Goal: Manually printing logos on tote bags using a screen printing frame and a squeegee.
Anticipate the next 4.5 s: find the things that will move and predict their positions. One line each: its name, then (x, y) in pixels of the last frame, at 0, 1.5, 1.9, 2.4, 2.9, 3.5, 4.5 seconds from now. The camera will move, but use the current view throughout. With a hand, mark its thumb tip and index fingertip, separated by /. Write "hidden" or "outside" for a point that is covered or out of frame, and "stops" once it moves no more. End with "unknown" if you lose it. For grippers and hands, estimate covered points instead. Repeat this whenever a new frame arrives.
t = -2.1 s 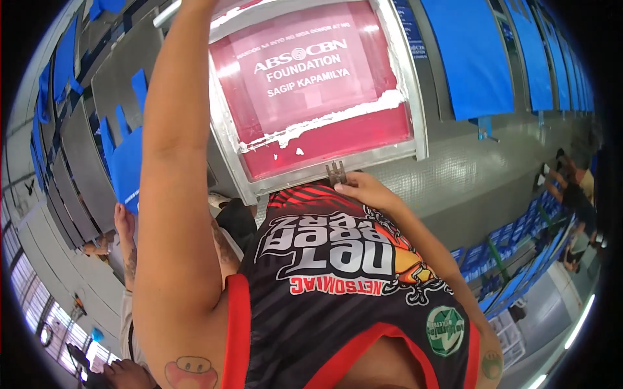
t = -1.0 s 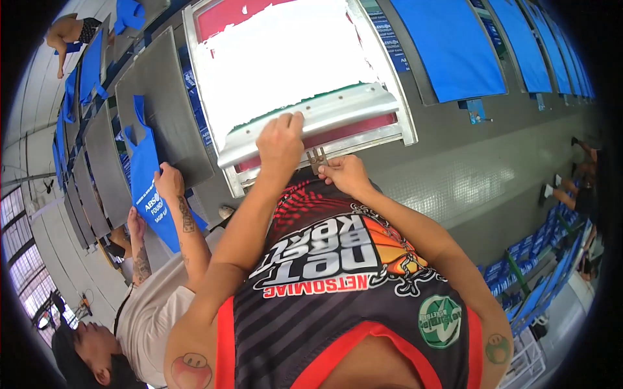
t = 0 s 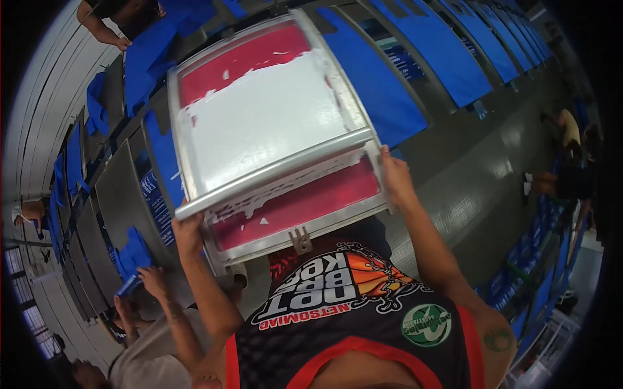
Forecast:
aluminum screen printing frame with pink mesh: (271, 126) (339, 96) (335, 95) (335, 95) (335, 95) (335, 95) (328, 115)
long metal-handled squeegee: (277, 175) (346, 127) (332, 81) (364, 135) (320, 73) (337, 101) (306, 29)
left hand: (202, 212)/(190, 197) (287, 160)/(266, 153) (274, 109)/(267, 96) (305, 174)/(306, 161) (269, 99)/(264, 92) (279, 129)/(273, 121) (303, 40)/(297, 29)
right hand: (383, 147)/(374, 160) (416, 98)/(417, 102) (386, 66)/(379, 58) (421, 106)/(408, 98) (374, 60)/(371, 54) (395, 83)/(386, 78) (380, 186)/(384, 197)

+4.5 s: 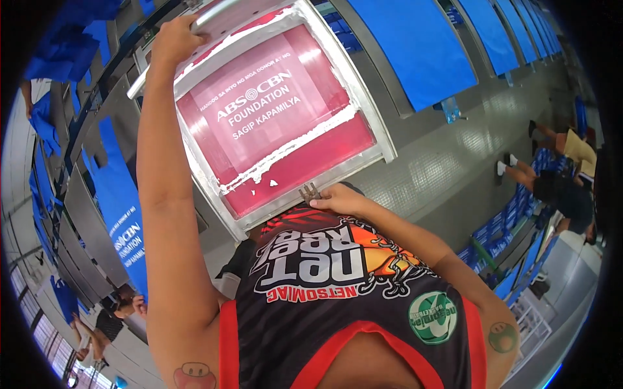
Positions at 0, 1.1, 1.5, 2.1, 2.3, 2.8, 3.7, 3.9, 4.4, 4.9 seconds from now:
aluminum screen printing frame with pink mesh: (263, 109) (256, 94) (259, 91) (258, 97) (258, 97) (258, 97) (263, 107) (261, 107) (258, 99) (256, 93)
long metal-handled squeegee: (214, 19) (295, 155) (235, 64) (279, 148) (287, 165) (288, 154) (215, 40) (216, 36) (270, 121) (275, 137)
left hand: (210, 36)/(204, 22) (279, 167)/(283, 159) (225, 77)/(225, 58) (265, 159)/(268, 146) (236, 197)/(234, 185) (228, 187)/(230, 179) (214, 50)/(208, 35) (216, 45)/(208, 31) (255, 130)/(261, 115) (211, 190)/(190, 177)
right hand: (312, 203)/(319, 210) (312, 196)/(313, 198) (314, 198)/(314, 199) (339, 110)/(333, 94) (349, 117)/(348, 121) (351, 109)/(344, 111) (313, 201)/(317, 201) (320, 205)/(323, 207) (315, 199)/(318, 201) (368, 128)/(370, 130)

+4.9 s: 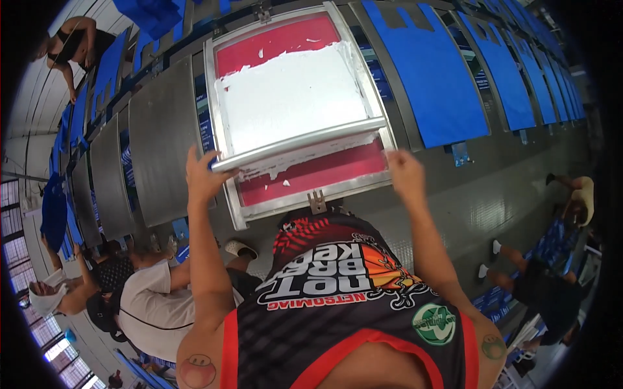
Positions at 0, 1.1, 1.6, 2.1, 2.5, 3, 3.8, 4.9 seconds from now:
aluminum screen printing frame with pink mesh: (294, 105) (418, 78) (415, 77) (419, 80) (419, 79) (425, 79) stops
long metal-handled squeegee: (300, 144) (431, 99) (434, 99) (435, 100) (434, 100) (440, 105) (445, 134) (433, 91)
left hand: (230, 172)/(216, 154) (386, 106)/(370, 99) (394, 112)/(379, 105) (393, 114)/(379, 106) (392, 116)/(379, 105) (393, 115)/(393, 105) (393, 140)/(397, 131) (383, 100)/(385, 93)
right hand: (382, 155)/(385, 160) (487, 113)/(479, 121) (479, 137)/(476, 138) (448, 165)/(447, 170) (446, 166)/(444, 169) (479, 108)/(473, 92) (480, 123)/(476, 117) (470, 90)/(466, 85)

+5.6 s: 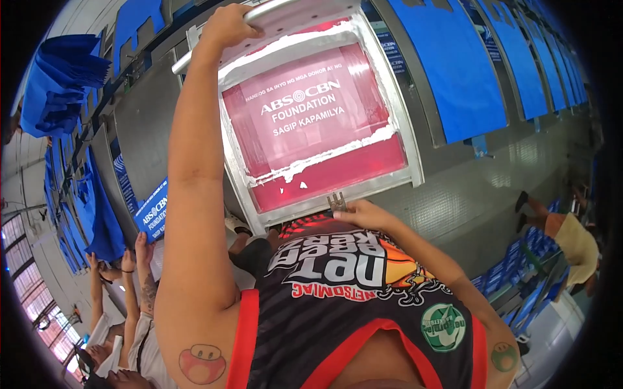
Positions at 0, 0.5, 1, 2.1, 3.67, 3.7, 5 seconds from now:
aluminum screen printing frame with pink mesh: (305, 107) (304, 112) (305, 102) (446, 71) (454, 66) stops
long metal-handled squeegee: (268, 18) (274, 31) (329, 166) (436, 89) (450, 62) (447, 53) (455, 76)
left hand: (263, 36)/(257, 21) (261, 48)/(257, 32) (306, 180)/(314, 164) (380, 106)/(364, 93) (401, 69)/(399, 57) (397, 53)/(395, 43) (404, 87)/(406, 75)
right hand: (337, 213)/(343, 217) (340, 217)/(339, 218) (336, 206)/(336, 210) (503, 106)/(491, 114) (490, 70)/(485, 62) (487, 58)/(483, 51) (491, 74)/(488, 70)

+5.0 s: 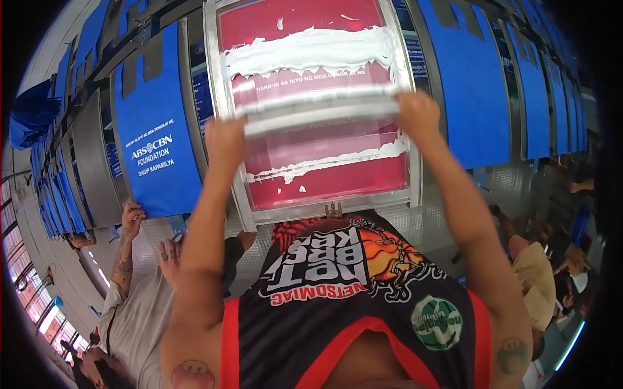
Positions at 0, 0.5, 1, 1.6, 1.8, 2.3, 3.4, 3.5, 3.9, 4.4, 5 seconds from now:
aluminum screen printing frame with pink mesh: (315, 105) (315, 105) (315, 105) (322, 115) (324, 107) (320, 104) (464, 96) (463, 93) (463, 95) (471, 99) (471, 99)
long metal-handled squeegee: (321, 113) (320, 119) (296, 38) (306, 19) (307, 63) (327, 149) (460, 110) (457, 108) (460, 118) (478, 120) (482, 142)
left hand: (245, 133)/(246, 120) (240, 140)/(243, 126) (287, 52)/(283, 32) (283, 38)/(282, 20) (288, 70)/(294, 55) (256, 169)/(251, 148) (418, 121)/(400, 107) (416, 120)/(398, 107) (423, 129)/(409, 115) (434, 122)/(435, 105) (435, 149)/(440, 135)
right hand: (401, 105)/(396, 99) (399, 111)/(395, 103) (361, 140)/(371, 141) (337, 224)/(333, 225) (334, 215)/(332, 216) (382, 184)/(379, 188) (510, 136)/(499, 139) (508, 131)/(497, 133) (506, 131)/(495, 133) (509, 130)/(508, 120) (513, 142)/(510, 134)

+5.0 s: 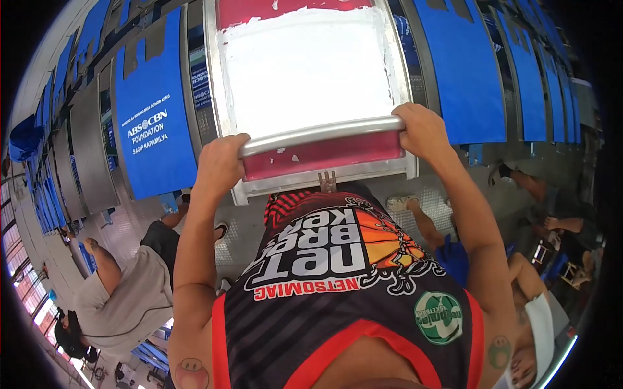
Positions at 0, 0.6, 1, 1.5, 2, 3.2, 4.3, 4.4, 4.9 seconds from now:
aluminum screen printing frame with pink mesh: (310, 80) (310, 80) (310, 80) (310, 80) (313, 88) (310, 78) (454, 78) (452, 79) (448, 81)
long metal-handled squeegee: (321, 133) (312, 76) (305, 35) (304, 33) (283, 9) (319, 129) (454, 98) (453, 98) (451, 101)
left hand: (234, 154)/(244, 137) (235, 100)/(233, 92) (232, 60)/(228, 48) (236, 55)/(230, 41) (292, 7)/outside (291, 141)/(291, 123) (408, 105)/(395, 88) (409, 105)/(395, 90) (411, 107)/(399, 94)
right hand: (407, 127)/(398, 115) (392, 79)/(390, 66) (380, 41)/(380, 30) (381, 36)/(380, 23) (335, 204)/(341, 204) (340, 195)/(344, 197) (509, 128)/(497, 132) (507, 126)/(496, 130) (501, 116)/(492, 119)

